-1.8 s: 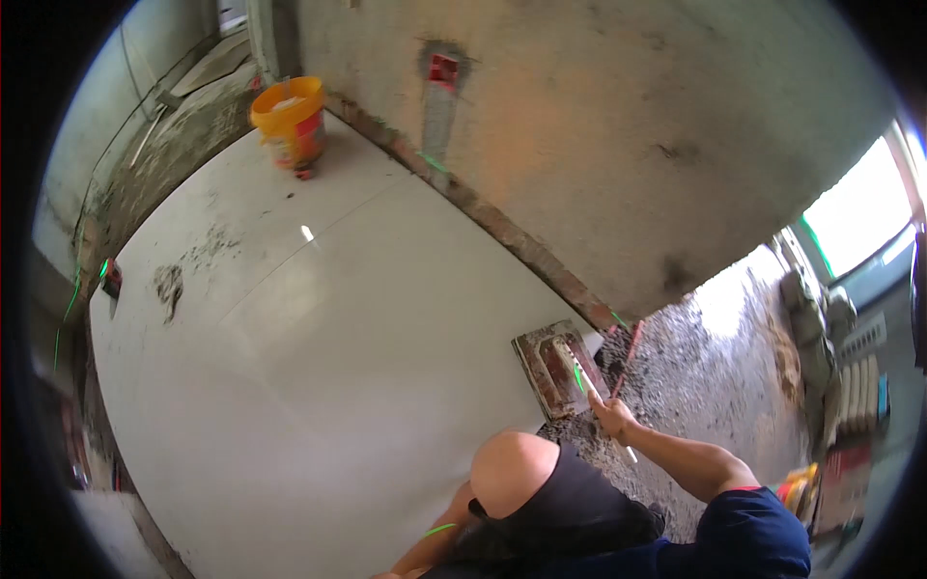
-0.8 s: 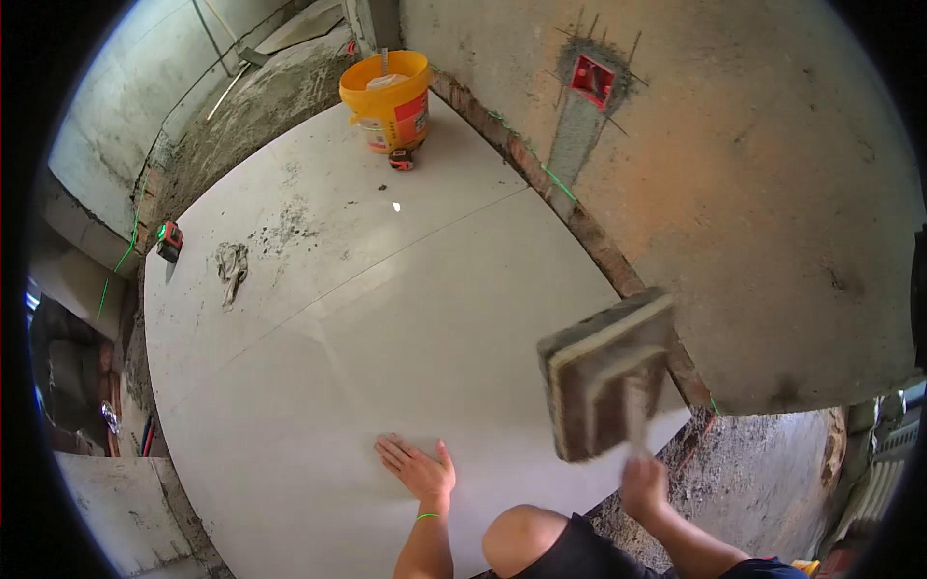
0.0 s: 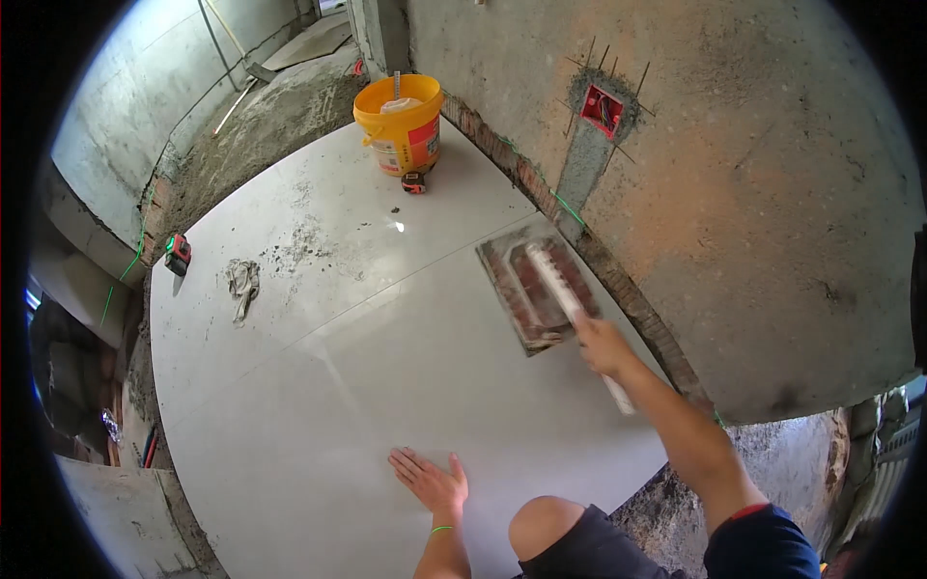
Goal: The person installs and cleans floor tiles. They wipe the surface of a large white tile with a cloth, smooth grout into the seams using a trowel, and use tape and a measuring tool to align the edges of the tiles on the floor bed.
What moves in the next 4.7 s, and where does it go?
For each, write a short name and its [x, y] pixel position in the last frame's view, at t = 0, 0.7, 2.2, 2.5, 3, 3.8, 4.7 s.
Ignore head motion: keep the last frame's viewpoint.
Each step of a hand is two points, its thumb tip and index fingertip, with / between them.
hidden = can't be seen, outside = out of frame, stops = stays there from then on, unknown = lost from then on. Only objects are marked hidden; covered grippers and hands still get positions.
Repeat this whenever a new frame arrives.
rubber tile beater with white handle: [546, 287] [454, 399] [279, 572] [252, 562] [250, 523] [245, 434] [209, 442]
left hand: [453, 458]/[403, 451] [379, 487]/[336, 457] outside outside outside outside [261, 558]/[257, 575]
right hand: [582, 323]/[585, 354] [487, 409]/[512, 413] [277, 569]/[292, 549] [255, 564]/[280, 552] [254, 527]/[276, 513] [290, 463]/[322, 454] [218, 437]/[244, 448]

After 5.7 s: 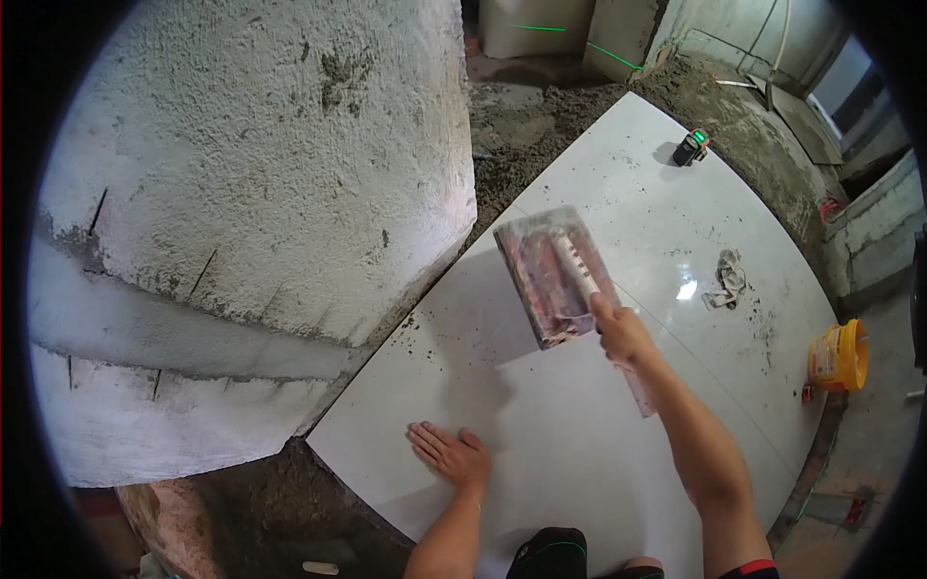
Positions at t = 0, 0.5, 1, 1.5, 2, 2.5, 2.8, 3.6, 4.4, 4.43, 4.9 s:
rubber tile beater with white handle: [565, 276] [595, 347] [696, 429] [701, 435] [701, 433] [705, 430] [705, 430] [695, 428] stops
left hand: [464, 433]/[424, 426] [462, 432]/[422, 426] [591, 377]/[563, 342] [395, 396]/[358, 384] [550, 400]/[513, 374] [346, 439]/[313, 434] [414, 475]/[381, 457] [672, 315]/[675, 285] [837, 290]/[841, 279] [843, 296]/[847, 287] [863, 328]/[866, 330]
right hand: [599, 308]/[604, 343] [618, 373]/[632, 391] [710, 456]/[704, 479] [715, 460]/[706, 478] [715, 458]/[706, 475] [716, 462]/[715, 463] [716, 467]/[718, 460] [747, 454]/[759, 450] [754, 444]/[764, 449] stops

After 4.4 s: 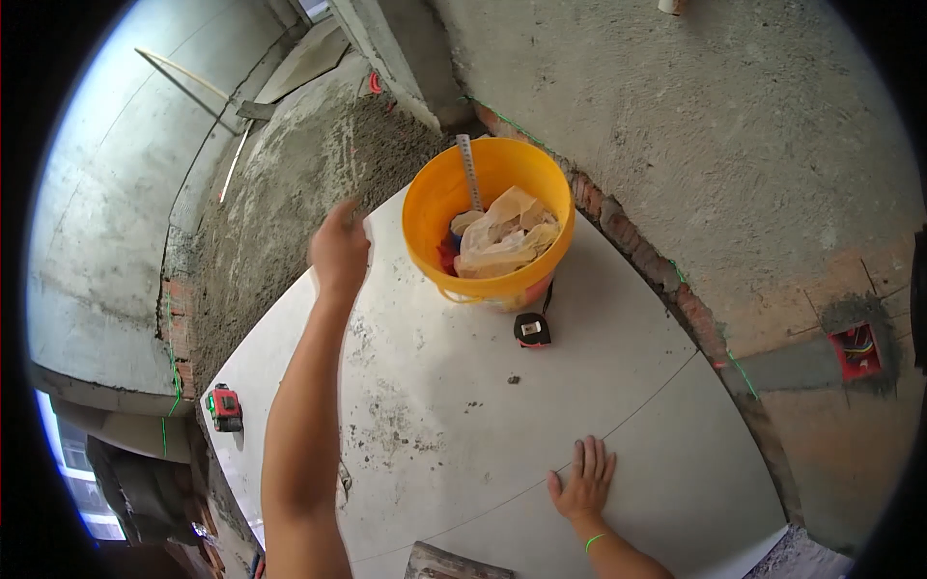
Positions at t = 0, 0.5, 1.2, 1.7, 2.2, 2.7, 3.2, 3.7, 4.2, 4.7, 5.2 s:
steel ruler gauge with blue round base: [471, 174] [469, 185] outside hidden hidden outside outside [762, 552] [775, 530] [773, 544] [739, 560]
left hand: [361, 230]/[351, 209] [440, 158]/[447, 146] outside unknown
right hand: [555, 475]/[583, 445] [549, 476]/[578, 446] [574, 485]/[600, 454] outside outside [759, 534]/[778, 523] outside [741, 563]/[770, 547] [748, 556]/[778, 543] [755, 549]/[783, 534] [762, 522]/[769, 509]

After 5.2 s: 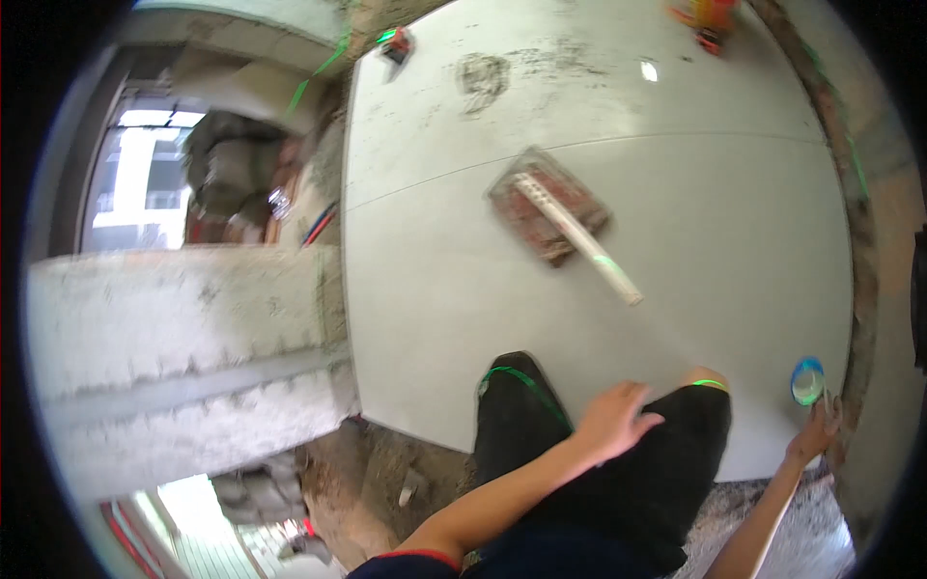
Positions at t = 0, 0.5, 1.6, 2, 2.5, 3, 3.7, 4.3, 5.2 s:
rubber tile beater with white handle: [552, 210] [552, 210] [552, 210] [552, 210] [552, 210] [552, 210] [622, 186] [705, 276] [804, 365]
steel ruler gauge with blue round base: [810, 384] [476, 86] [430, 120] [471, 266] [369, 380] [366, 400] stops
left hand: [655, 415]/[646, 390] [522, 363]/[517, 348] [454, 262]/[430, 273] [410, 345]/[389, 356] [422, 390]/[407, 407] [426, 394]/[405, 408] [417, 401]/[402, 416] [492, 370]/[463, 363] [624, 364]/[580, 329]
right hand: [818, 402]/[825, 401] [695, 226]/[701, 209] [463, 132]/[469, 127] [514, 284]/[521, 272] [393, 379]/[392, 373] [398, 386]/[389, 376] [678, 248]/[690, 240] [742, 342]/[760, 342] [786, 452]/[776, 461]

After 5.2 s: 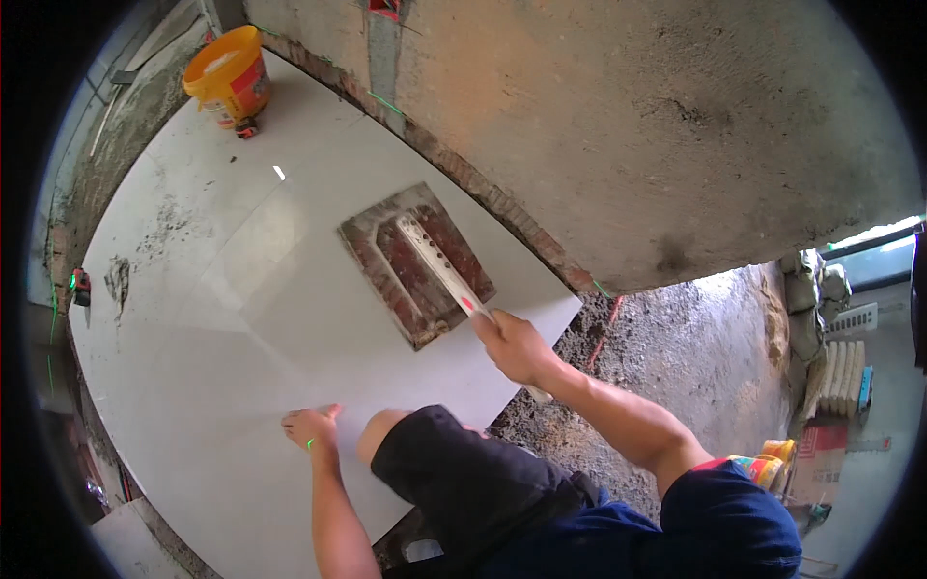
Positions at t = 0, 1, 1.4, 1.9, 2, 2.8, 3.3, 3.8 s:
rubber tile beater with white handle: [422, 266] [468, 272] [461, 256] [427, 166] [416, 214] [379, 250] [550, 366] [425, 249]
left hand: [339, 408]/[290, 414] [335, 410]/[288, 413] [332, 410]/[287, 411] [338, 406]/[286, 406] [339, 402]/[287, 399] [334, 391]/[286, 389] [321, 393]/[278, 391] [318, 390]/[272, 388]
right hand: [477, 327]/[492, 341] [521, 340]/[527, 358] [520, 329]/[525, 343] [485, 240]/[486, 252] [453, 242]/[468, 258] [410, 274]/[423, 296] [594, 436]/[585, 437] [456, 262]/[472, 303]

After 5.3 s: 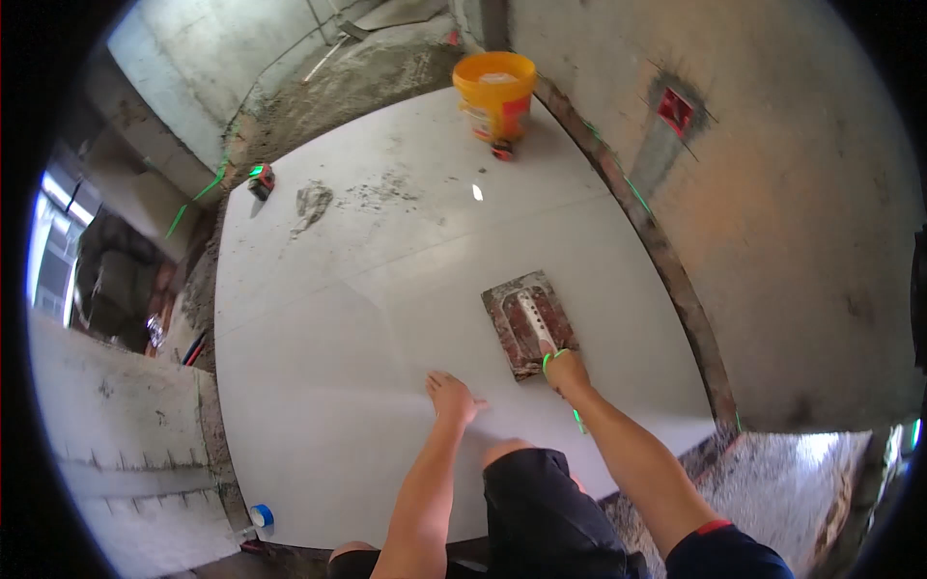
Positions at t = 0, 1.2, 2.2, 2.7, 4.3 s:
rubber tile beater with white handle: [532, 324] [333, 400] stops
steel ruler gauge with blue round base: [258, 518] [264, 463] [680, 423] [681, 423] [594, 223]
left hand: [480, 401]/[444, 379] [290, 487]/[286, 490] [340, 429]/[309, 408] [338, 422]/[306, 398] [326, 388]/[300, 377]
right hand: [546, 350]/[555, 373] [404, 508]/[413, 480] [660, 434]/[697, 421] [665, 433]/[700, 420] [592, 230]/[628, 219]

